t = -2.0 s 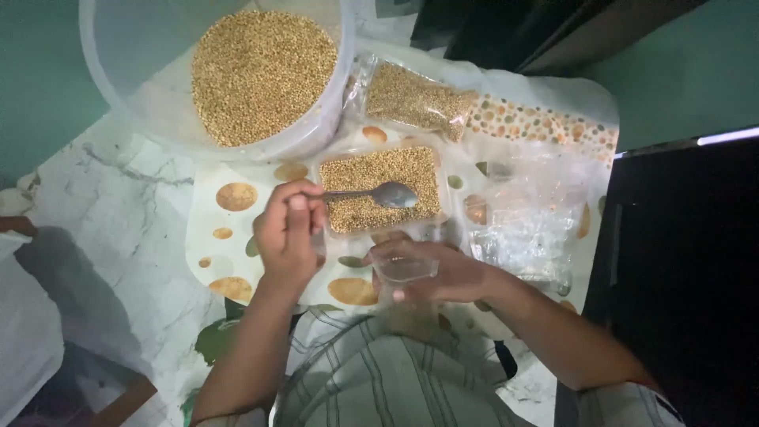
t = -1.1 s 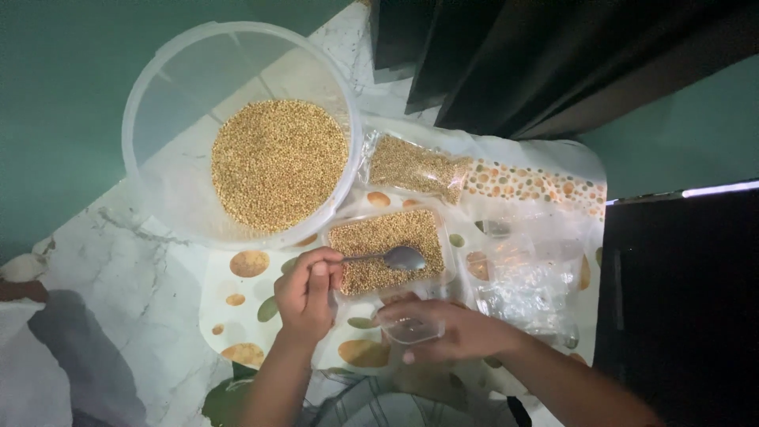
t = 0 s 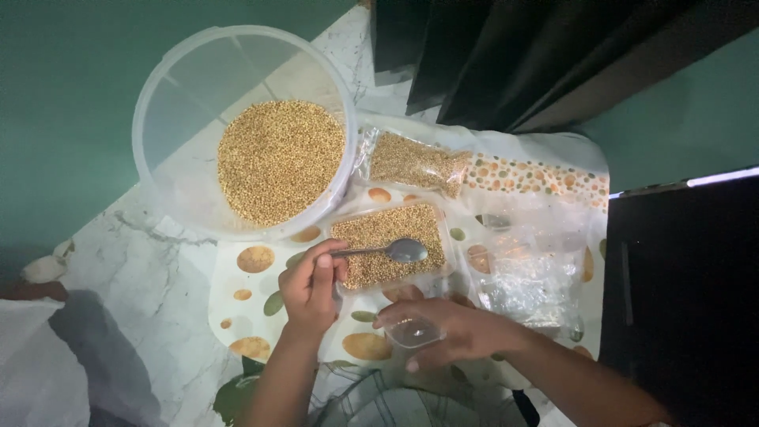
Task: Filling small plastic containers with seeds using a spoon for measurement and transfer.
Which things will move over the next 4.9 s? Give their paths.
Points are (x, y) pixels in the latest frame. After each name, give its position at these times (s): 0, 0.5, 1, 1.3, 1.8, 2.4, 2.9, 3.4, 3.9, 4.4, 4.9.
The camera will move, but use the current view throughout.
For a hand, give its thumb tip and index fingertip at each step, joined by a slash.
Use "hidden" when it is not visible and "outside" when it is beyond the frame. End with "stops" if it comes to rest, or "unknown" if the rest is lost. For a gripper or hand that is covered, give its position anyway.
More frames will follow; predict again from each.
metal spoon: (382, 249) (391, 257) (390, 256) (389, 257) (391, 257) (389, 256) (385, 256) (397, 297) (354, 255) (378, 260) (381, 266)
small clear plastic pouch: (414, 339) (416, 345) (414, 344) (413, 343) (413, 346) (411, 350) (414, 350) (415, 348) (417, 351) (457, 355) (457, 344)
left hand: (325, 259)/(344, 244) (337, 260)/(356, 249) (335, 258)/(354, 250) (335, 258)/(354, 250) (335, 257)/(354, 249) (334, 257)/(353, 252) (331, 262)/(354, 255) (383, 299)/(398, 292) (297, 285)/(317, 267) (324, 280)/(343, 266) (328, 277)/(348, 268)
right hand: (410, 367)/(378, 322) (408, 369)/(378, 331) (406, 369)/(376, 331) (404, 368)/(376, 329) (405, 373)/(375, 331) (406, 381)/(374, 331) (409, 387)/(374, 330) (410, 384)/(376, 328) (415, 385)/(378, 331) (461, 394)/(417, 330) (464, 376)/(415, 324)

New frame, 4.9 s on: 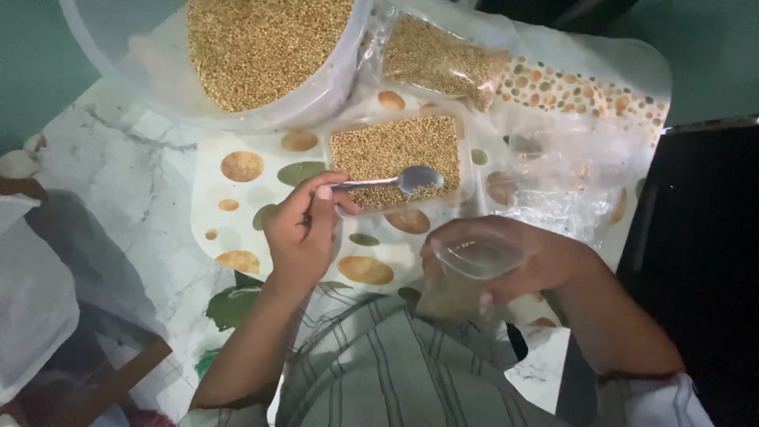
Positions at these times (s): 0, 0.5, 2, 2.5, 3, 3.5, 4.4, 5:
metal spoon: (387, 183) (382, 183) (396, 175) (382, 182) (377, 181) (397, 231) (354, 173) (347, 188)
small clear plastic pouch: (467, 276) (443, 277) (443, 279) (443, 278) (444, 278) (447, 275) (427, 289) (422, 286)
left hand: (323, 189)/(347, 182) (317, 182)/(342, 179) (329, 186)/(357, 178) (317, 182)/(344, 180) (307, 175)/(335, 172) (314, 225)/(344, 225) (288, 161)/(315, 163) (285, 176)/(318, 175)
right hand: (471, 310)/(421, 251) (445, 305)/(399, 260) (442, 312)/(400, 258) (442, 315)/(403, 256) (442, 310)/(403, 258) (443, 307)/(405, 262) (429, 321)/(396, 246) (508, 264)/(395, 244)

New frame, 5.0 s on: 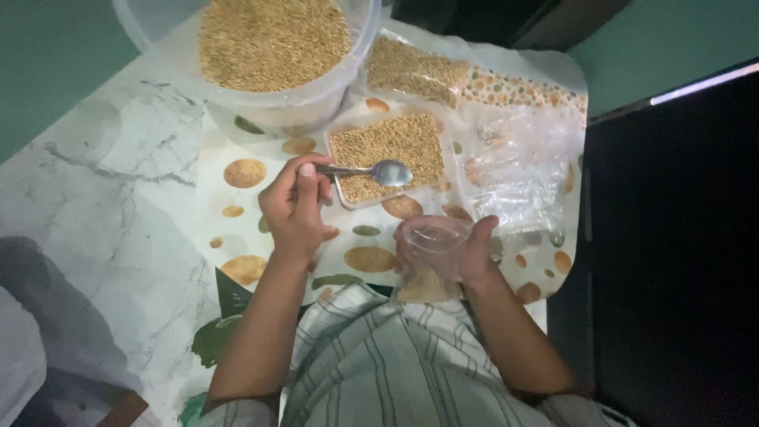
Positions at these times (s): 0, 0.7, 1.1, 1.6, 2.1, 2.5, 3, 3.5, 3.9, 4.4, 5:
metal spoon: (362, 171) (358, 173) (356, 166) (344, 166) (348, 163) (359, 168) (358, 168) (361, 173) (384, 200) (371, 159) (369, 168)
small clear plastic pouch: (429, 259) (420, 273) (416, 269) (417, 257) (419, 244) (416, 248) stops
left hand: (307, 164)/(334, 163) (298, 167)/(324, 164) (291, 162)/(319, 159) (275, 167)/(303, 163) (282, 163)/(307, 162) (301, 161)/(324, 164) (297, 160)/(321, 165) (287, 161)/(313, 169) (305, 192)/(341, 198) (314, 165)/(335, 164) (310, 161)/(332, 165)
right hand: (500, 223)/(398, 228) (481, 229)/(382, 241) (456, 250)/(378, 245) (473, 257)/(379, 240) (469, 237)/(371, 231) (464, 240)/(370, 234) (460, 249)/(377, 221) (464, 247)/(386, 211) (463, 246)/(402, 210) (460, 246)/(379, 226) (456, 245)/(380, 222)

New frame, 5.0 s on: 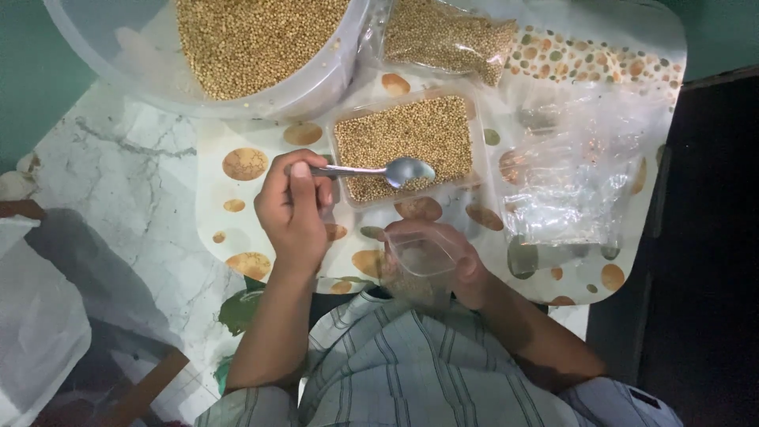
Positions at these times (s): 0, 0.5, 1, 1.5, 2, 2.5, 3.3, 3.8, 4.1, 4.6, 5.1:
metal spoon: (371, 172) (356, 188) (361, 193) (339, 173) (341, 176) (358, 206) (360, 172) (357, 177) (358, 176) (369, 222) (369, 167)
left hand: (298, 165)/(327, 167) (261, 186)/(298, 182) (241, 199)/(283, 188) (262, 164)/(294, 165) (253, 157)/(288, 162) (249, 199)/(295, 196) (287, 178)/(317, 171) (278, 163)/(310, 167) (272, 164)/(306, 164) (266, 223)/(312, 216) (296, 175)/(328, 171)
right hand: (473, 265)/(388, 228) (472, 250)/(388, 222) (485, 259)/(396, 228) (470, 250)/(382, 229) (465, 247)/(382, 223) (470, 254)/(393, 223) (477, 265)/(389, 229) (470, 259)/(394, 229) (475, 264)/(391, 231) (465, 260)/(392, 228) (475, 262)/(384, 234)

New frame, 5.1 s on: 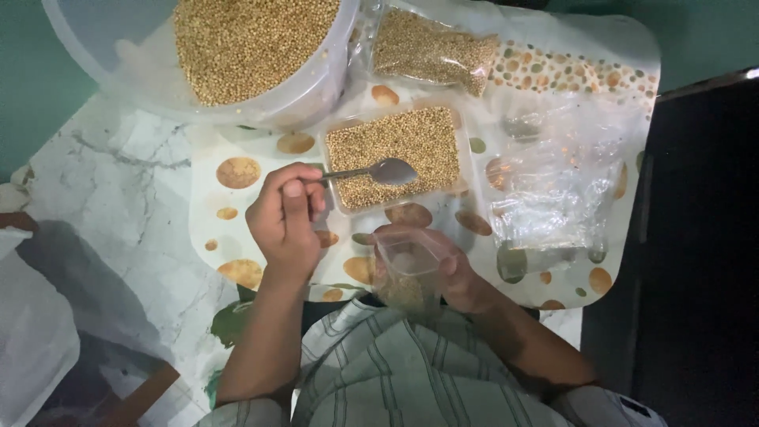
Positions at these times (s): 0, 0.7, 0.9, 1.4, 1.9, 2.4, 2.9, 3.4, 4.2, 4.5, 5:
metal spoon: (359, 172) (361, 181) (353, 183) (365, 220) (383, 168) (384, 175) (359, 182) (351, 179) (338, 177) (332, 178) (350, 179)
left hand: (288, 179)/(319, 176) (287, 168)/(316, 170) (260, 172)/(293, 173) (255, 216)/(301, 211) (318, 176)/(348, 169) (316, 168)/(343, 166) (268, 175)/(301, 173) (246, 179)/(283, 172) (267, 168)/(296, 171) (261, 168)/(292, 171) (273, 165)/(303, 168)
right hand: (463, 263)/(375, 238) (456, 265)/(376, 233) (453, 264)/(375, 235) (464, 269)/(394, 229) (457, 264)/(372, 234) (459, 266)/(376, 230) stops

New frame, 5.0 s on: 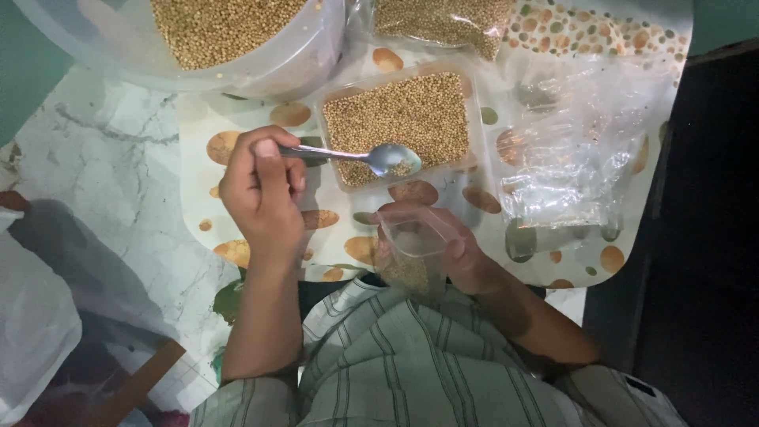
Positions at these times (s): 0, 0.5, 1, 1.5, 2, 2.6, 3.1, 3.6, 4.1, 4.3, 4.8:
metal spoon: (350, 157) (370, 200) (353, 147) (357, 154) (344, 163) (348, 149) (380, 147) (369, 153) (364, 165) (381, 182) (369, 132)
small clear plastic pouch: (414, 253) (413, 251) (413, 253) (414, 252) (414, 253) (414, 254) (413, 255) (415, 259) (420, 252) (427, 248) (441, 255)
left hand: (263, 141)/(298, 145) (243, 216)/(297, 201) (273, 152)/(304, 149) (278, 143)/(311, 146) (233, 153)/(276, 154) (240, 169)/(279, 155) (310, 151)/(338, 150) (289, 143)/(317, 145) (245, 155)/(288, 153) (268, 175)/(306, 178) (279, 128)/(314, 131)
right hand: (471, 249)/(380, 212) (460, 252)/(402, 198) (461, 244)/(379, 216) (462, 250)/(378, 211) (469, 254)/(378, 217) (465, 250)/(377, 210) (465, 249)/(373, 216) (467, 246)/(374, 212) (487, 257)/(383, 210) (507, 229)/(380, 208) (436, 292)/(403, 224)

